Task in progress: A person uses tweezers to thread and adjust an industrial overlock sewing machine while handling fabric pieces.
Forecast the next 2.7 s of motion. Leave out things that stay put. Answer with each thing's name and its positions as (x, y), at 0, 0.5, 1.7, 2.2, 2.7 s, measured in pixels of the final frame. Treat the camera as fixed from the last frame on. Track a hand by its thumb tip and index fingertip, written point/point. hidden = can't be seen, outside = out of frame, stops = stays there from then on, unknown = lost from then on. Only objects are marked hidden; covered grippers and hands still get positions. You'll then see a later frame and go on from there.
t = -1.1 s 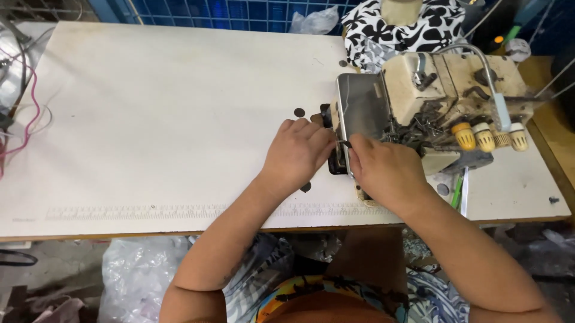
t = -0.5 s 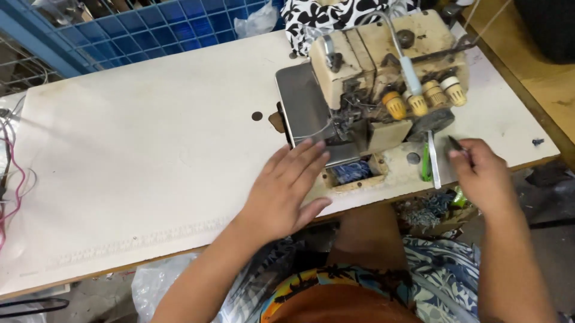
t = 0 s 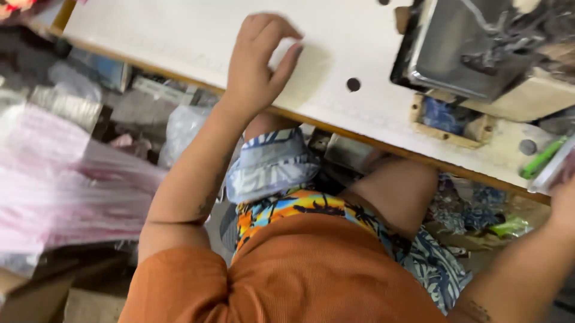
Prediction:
pink-handled thread snips: (566, 170) hidden (531, 196) stops
blue and white patterned fabric piece: (272, 167) (272, 167) (228, 189) (285, 159) (273, 186)
left hand: (298, 43)/(298, 38) (244, 187)/(248, 170) (216, 181)/(220, 171) (244, 174)/(249, 162) (261, 203)/(260, 184)
right hand: outside/(561, 159) (521, 165)/(547, 164) (330, 168)/(328, 138) (320, 152)/(310, 127) (283, 189)/(281, 185)

